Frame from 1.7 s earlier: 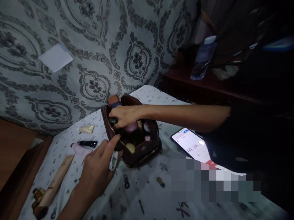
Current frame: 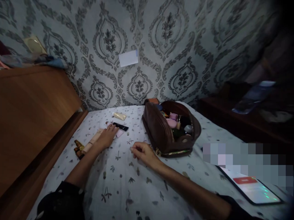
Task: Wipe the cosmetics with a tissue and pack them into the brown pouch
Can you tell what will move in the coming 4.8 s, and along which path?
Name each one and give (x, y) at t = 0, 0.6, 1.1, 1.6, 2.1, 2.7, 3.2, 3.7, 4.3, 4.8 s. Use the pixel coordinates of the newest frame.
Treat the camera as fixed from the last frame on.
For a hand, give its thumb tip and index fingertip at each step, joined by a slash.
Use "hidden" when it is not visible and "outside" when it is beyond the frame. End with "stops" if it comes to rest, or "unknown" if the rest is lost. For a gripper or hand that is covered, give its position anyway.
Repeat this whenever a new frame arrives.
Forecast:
white tissue: hidden hidden (128, 163) (123, 171) (126, 155) (117, 152) (122, 157) (121, 154) (119, 151) (133, 160)
pink tube with silver cap: (118, 133) (125, 142) (133, 163) (129, 160) (134, 163) (129, 162) (130, 168) (129, 164) (130, 167) (131, 176)
left hand: (110, 135)/(118, 129) (118, 145)/(125, 142) (131, 168)/(131, 152) (122, 179)/(129, 172) (125, 159)/(130, 155) (117, 150)/(118, 151) (124, 159)/(125, 161) (121, 151)/(120, 163) (122, 152)/(121, 147) (136, 173)/(136, 154)
right hand: (130, 148)/(134, 155) (133, 154)/(132, 150) (135, 159)/(134, 154) (136, 169)/(132, 155) (135, 170)/(134, 160) (132, 166)/(131, 161) (131, 174)/(130, 166) (134, 169)/(130, 161) (128, 166)/(125, 160) (135, 160)/(135, 149)

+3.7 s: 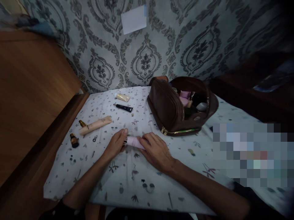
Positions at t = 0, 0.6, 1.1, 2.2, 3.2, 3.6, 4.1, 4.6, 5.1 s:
white tissue: (127, 132) (125, 129) (139, 137) (143, 143) (116, 143) (140, 146) (111, 145) (141, 146) (111, 137)
pink tube with silver cap: (135, 142) (137, 143) (137, 152) (127, 144) (130, 143) (129, 144) (128, 143) stops
left hand: (128, 129)/(126, 141) (128, 129)/(127, 125) (142, 149)/(142, 132) (141, 145)/(144, 139) (114, 144)/(118, 137) (136, 149)/(141, 141) (109, 148)/(112, 141) (136, 150)/(143, 141) (108, 138)/(112, 132)
right hand: (140, 145)/(136, 139) (135, 142)/(131, 137) (142, 137)/(142, 128) (144, 146)/(141, 140) (141, 147)/(139, 142) (144, 147)/(140, 141) (141, 148)/(140, 143) (142, 146)/(143, 147) (139, 146)/(142, 146)

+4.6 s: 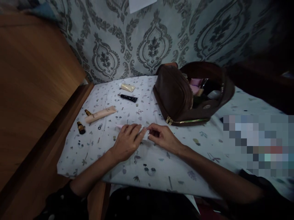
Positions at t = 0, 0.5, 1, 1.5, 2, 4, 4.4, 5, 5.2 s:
white tissue: (145, 134) (116, 125) (121, 130) (139, 129) (117, 131) (119, 138) (143, 122) (193, 88) (191, 78)
pink tube with silver cap: (133, 131) (133, 129) (134, 128) (138, 129) (134, 131) (135, 135) (160, 128) outside outside
left hand: (140, 137)/(147, 129) (113, 126)/(117, 120) (117, 133)/(124, 124) (137, 132)/(139, 124) (113, 134)/(119, 128) (123, 142)/(124, 137) unknown
right hand: (146, 134)/(147, 135) (143, 134)/(146, 134) (146, 129)/(145, 127) (146, 134)/(146, 129) (144, 133)/(143, 127) (148, 133)/(145, 127) (158, 141)/(152, 131) outside/(291, 96) outside

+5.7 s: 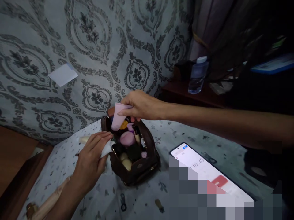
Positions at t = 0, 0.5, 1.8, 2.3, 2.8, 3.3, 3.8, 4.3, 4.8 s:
white tissue: (107, 149) (107, 149) (83, 198) (61, 192) (61, 195) (62, 202) (65, 214) outside outside
pink tube with silver cap: (119, 117) hidden (114, 132) stops
black cosmetic tube: (83, 158) (83, 158) (83, 158) (83, 158) (81, 162) (87, 203) (86, 215) outside outside
left hand: (107, 147)/(115, 136) (108, 147)/(115, 136) (78, 206)/(85, 191) (56, 201)/(59, 190) (68, 201)/(60, 186) (61, 205)/(67, 199) (76, 209)/(83, 204) (71, 204)/(79, 200) (70, 209)/(78, 201)
right hand: (120, 114)/(122, 116) (113, 132)/(118, 131) unknown

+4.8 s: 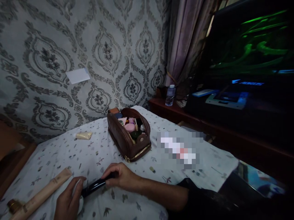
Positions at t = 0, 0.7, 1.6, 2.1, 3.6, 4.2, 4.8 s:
white tissue: (80, 202) (83, 200) hidden hidden (84, 194) (78, 204) (79, 203)
black cosmetic tube: (96, 185) (98, 179) (94, 206) (102, 192) (99, 191) (96, 195) (96, 195)
left hand: (83, 181)/(84, 181) (84, 179)/(87, 180) (93, 185)/(91, 179) (99, 199)/(102, 185) (77, 208)/(87, 194) (70, 214)/(80, 197) (67, 217)/(80, 200)
right hand: (103, 186)/(101, 181) (103, 179)/(103, 170) outside/(94, 216) (105, 196)/(103, 189) (107, 190)/(106, 189) (105, 193)/(105, 192) (106, 193)/(105, 192)

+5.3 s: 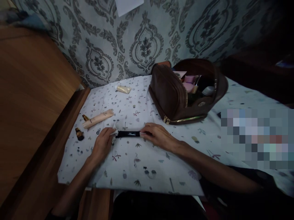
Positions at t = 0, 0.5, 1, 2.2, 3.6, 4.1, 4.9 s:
white tissue: (115, 133) (141, 136) (117, 137) (117, 136) (126, 138) (123, 140) (120, 118)
black cosmetic tube: (129, 134) (126, 135) (129, 137) (129, 135) (132, 137) (132, 136) (134, 116)
left hand: (111, 134)/(116, 130) (137, 141)/(143, 137) (110, 143)/(119, 138) (111, 143)/(119, 139) (118, 146)/(127, 141) (121, 145)/(126, 135) (126, 117)/(123, 113)
right hand: (142, 134)/(140, 134) (145, 137)/(144, 138) (141, 137)/(139, 136) (141, 137)/(141, 136) (139, 138)/(139, 137) (139, 137)/(140, 133) (136, 135)/(142, 132)

